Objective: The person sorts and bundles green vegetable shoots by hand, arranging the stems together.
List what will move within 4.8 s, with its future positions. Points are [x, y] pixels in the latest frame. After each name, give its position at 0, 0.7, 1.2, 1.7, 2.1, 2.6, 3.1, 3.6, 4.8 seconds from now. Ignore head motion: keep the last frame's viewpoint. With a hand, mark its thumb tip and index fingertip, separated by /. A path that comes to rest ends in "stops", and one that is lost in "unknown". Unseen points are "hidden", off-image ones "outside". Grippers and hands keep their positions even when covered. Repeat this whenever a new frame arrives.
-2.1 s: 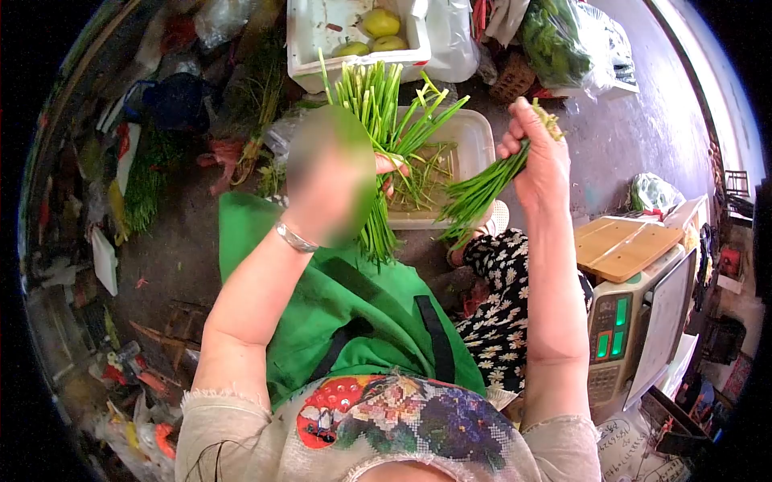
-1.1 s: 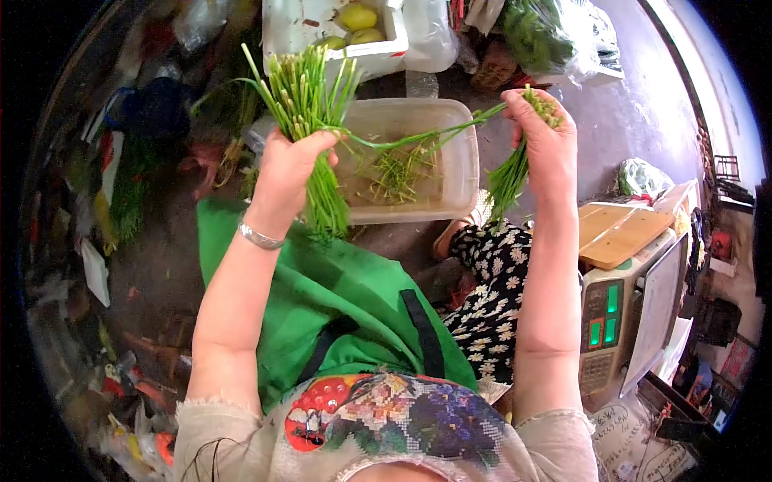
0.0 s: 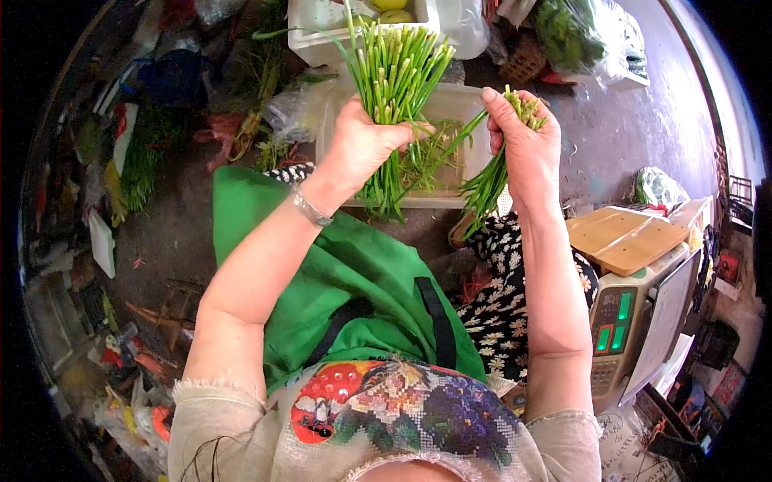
large bunch of green shoots: [388, 114] [391, 117] [362, 110] [401, 117] [402, 117] [393, 109] [394, 115] [400, 124] [401, 124]
small bunch of green shoots: [503, 157] [503, 154] [539, 147] [498, 154] [511, 144] [528, 131] [533, 144] [498, 148] [501, 155]
left hand: [421, 129]/[420, 110] [416, 133]/[411, 115] [395, 116]/[390, 104] [409, 141]/[410, 122] [407, 144]/[408, 126] [392, 135]/[393, 119] [398, 133]/[401, 119] [406, 148]/[411, 126] [404, 150]/[410, 129]
right hand: [486, 94]/[494, 112] [490, 91]/[499, 110] [548, 80]/[547, 91] [494, 90]/[496, 93] [526, 83]/[526, 87] [589, 82]/[576, 83] [558, 79]/[555, 89] [515, 87]/[513, 88] [511, 85]/[507, 90]

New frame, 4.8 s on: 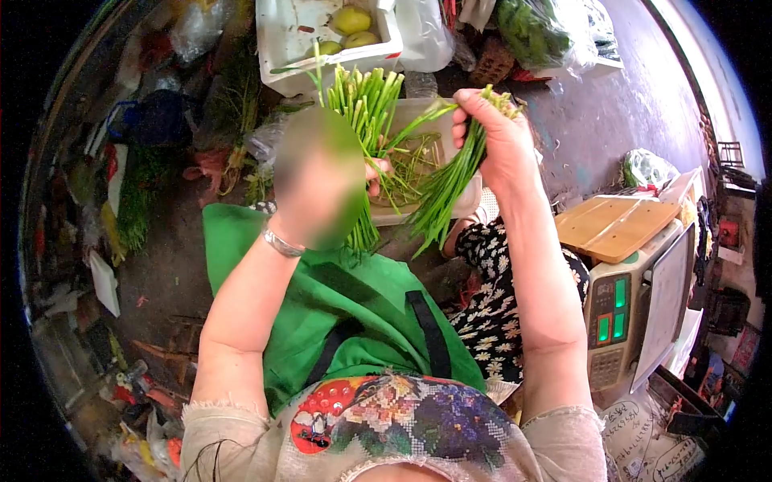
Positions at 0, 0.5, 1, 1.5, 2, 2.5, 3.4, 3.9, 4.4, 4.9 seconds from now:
large bunch of green shoots: [368, 147] [345, 140] [328, 148] [341, 149] [332, 147] [323, 147] [359, 159] [346, 153] stops
small bunch of green shoots: [466, 163] [507, 138] [505, 136] [443, 167] [470, 145] [493, 142] [435, 181] [443, 178] [492, 157] [472, 168]
left hand: [373, 172]/[377, 150] [356, 158]/[358, 138] [339, 136]/[336, 117] [368, 149]/[367, 128] [358, 145]/[358, 129] [343, 148]/[347, 131] [372, 166]/[396, 147] [373, 151]/[377, 131] [366, 150]/[368, 134] [372, 153]/[374, 135]
right hand: [466, 93]/[464, 98] [509, 85]/[513, 72] [500, 83]/[504, 87] [432, 111]/[436, 112] [498, 83]/[494, 84] [530, 80]/[523, 77] [409, 131]/[412, 131] [418, 127]/[423, 129] [475, 97]/[477, 104] [438, 123]/[441, 123]

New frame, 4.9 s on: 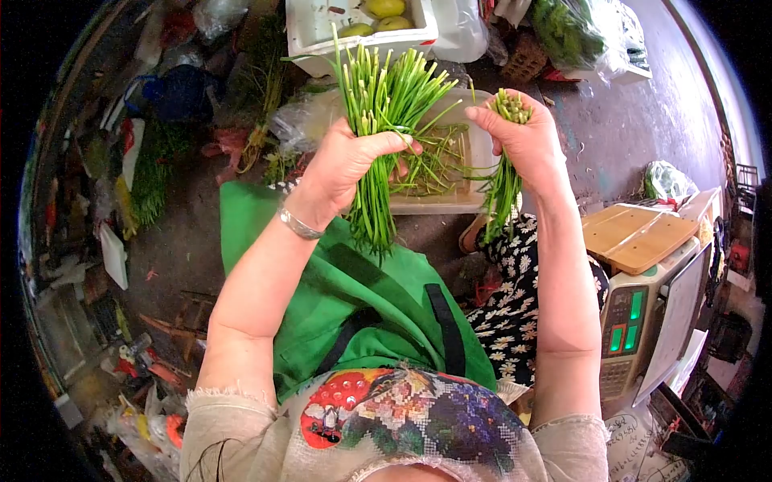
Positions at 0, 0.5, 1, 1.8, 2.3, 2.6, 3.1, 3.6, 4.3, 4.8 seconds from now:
small bunch of green shoots: [508, 164] [482, 170] [511, 156] [518, 140] [494, 157] [476, 168] [511, 144] [489, 164] [511, 144] [492, 154]
left hand: [407, 139]/[410, 120] [411, 141]/[416, 122] [398, 132]/[407, 113] [403, 132]/[410, 114] [408, 138]/[421, 120] [415, 142]/[427, 127] [391, 126]/[397, 111] [408, 138]/[418, 123] [385, 124]/[386, 109] [403, 139]/[409, 117]
right hand: [477, 115]/[479, 115] [463, 110]/[464, 111] [490, 92]/[493, 96] [548, 75]/[540, 73] [469, 101]/[468, 90] [464, 104]/[462, 102] [547, 75]/[539, 75] [463, 107]/[461, 101] [546, 78]/[539, 77] [483, 91]/[485, 91]

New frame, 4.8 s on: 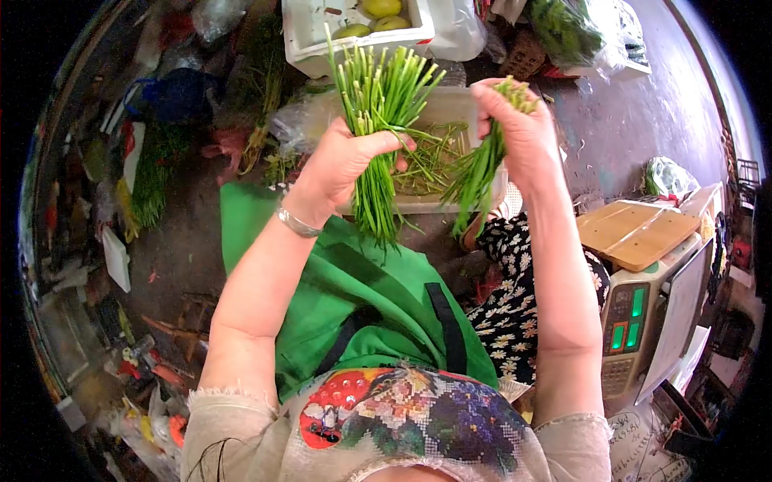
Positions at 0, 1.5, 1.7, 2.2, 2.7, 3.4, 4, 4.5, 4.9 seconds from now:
large bunch of green shoots: [375, 136] [382, 140] [387, 147] [338, 122] [381, 142] [368, 135] [391, 151] [357, 131] [374, 136]
small bunch of green shoots: [489, 152] [476, 163] [467, 165] [522, 131] [466, 167] [517, 143] [474, 165] [509, 141] [503, 145]
left hand: [399, 138]/[406, 117] [404, 139]/[416, 121] [408, 151]/[419, 127] [359, 114]/[360, 99] [405, 143]/[412, 118] [392, 134]/[396, 116] [414, 151]/[422, 138] [375, 124]/[379, 112] [396, 137]/[401, 120]
right hand: [478, 89]/[481, 89] [465, 96]/[465, 97] [461, 100]/[460, 100] [569, 74]/[566, 74] [446, 108]/[447, 109] [535, 76]/[534, 79] [469, 97]/[470, 99] [555, 73]/[547, 72] [512, 77]/[510, 80]

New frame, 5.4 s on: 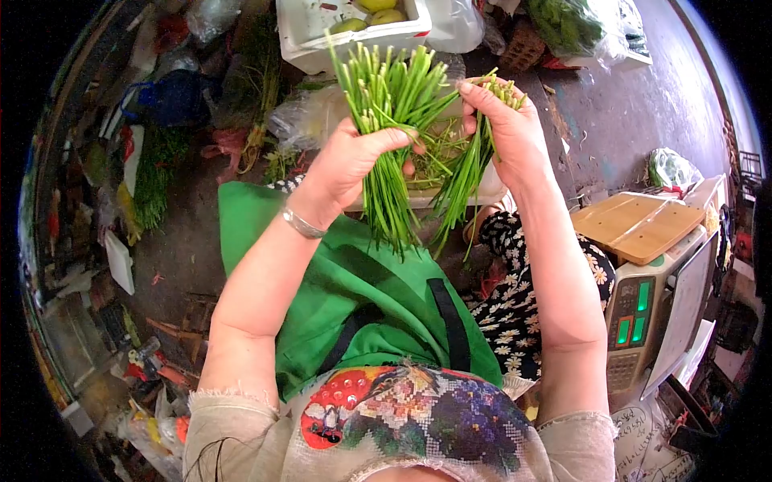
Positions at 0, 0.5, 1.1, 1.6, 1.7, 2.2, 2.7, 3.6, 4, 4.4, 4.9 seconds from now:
large bunch of green shoots: [385, 136] [360, 126] [382, 133] [364, 130] [367, 130] [376, 134] [334, 122] [387, 133] [390, 133] [391, 142] [386, 137]
small bunch of green shoots: [474, 154] [527, 129] [475, 151] [519, 127] [526, 136] [487, 148] [528, 130] [461, 168] [461, 161] [477, 161] [493, 160]
left hand: [411, 140]/[417, 121] [379, 120]/[382, 111] [403, 133]/[406, 116] [386, 123]/[387, 110] [389, 124]/[390, 111] [403, 132]/[403, 114] [348, 102]/[350, 98] [421, 144]/[418, 116] [417, 144]/[419, 112] [421, 145]/[425, 120] [411, 136]/[416, 119]
right hand: [464, 88]/[468, 91] [546, 59]/[549, 74] [479, 78]/[483, 83] [596, 59]/[583, 66] [563, 57]/[555, 67] [487, 76]/[491, 82] [562, 61]/[563, 66] [445, 101]/[456, 107] [453, 97]/[456, 100] stops

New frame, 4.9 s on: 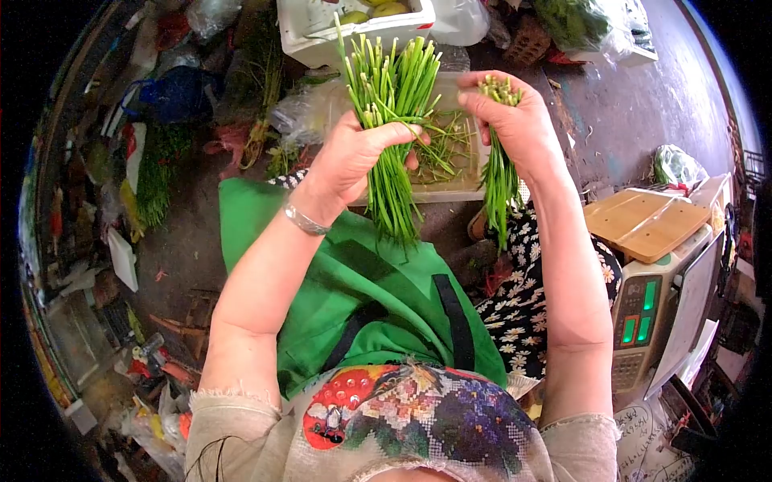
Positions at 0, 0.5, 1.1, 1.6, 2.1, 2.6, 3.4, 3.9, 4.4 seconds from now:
large bunch of green shoots: [390, 130] [385, 128] [351, 121] [377, 128] [382, 126] [390, 131] [383, 121] [390, 128] [345, 110]
small bunch of green shoots: [499, 154] [493, 148] [524, 133] [487, 149] [459, 153] [470, 164] [478, 158] [465, 161] [527, 127]
left hand: [415, 129]/[421, 112] [412, 130]/[414, 110] [376, 113]/[373, 94] [406, 125]/[403, 93] [408, 128]/[410, 99] [417, 128]/[422, 108] [404, 121]/[409, 99] [413, 125]/[420, 108] [367, 103]/[366, 87]
right hand: [461, 91]/[465, 92] [492, 71]/[488, 71] [560, 54]/[552, 55] [477, 76]/[476, 79] [450, 93]/[446, 94] [449, 97]/[448, 100] [447, 98]/[449, 96] [443, 101]/[443, 101] [553, 55]/[550, 58]

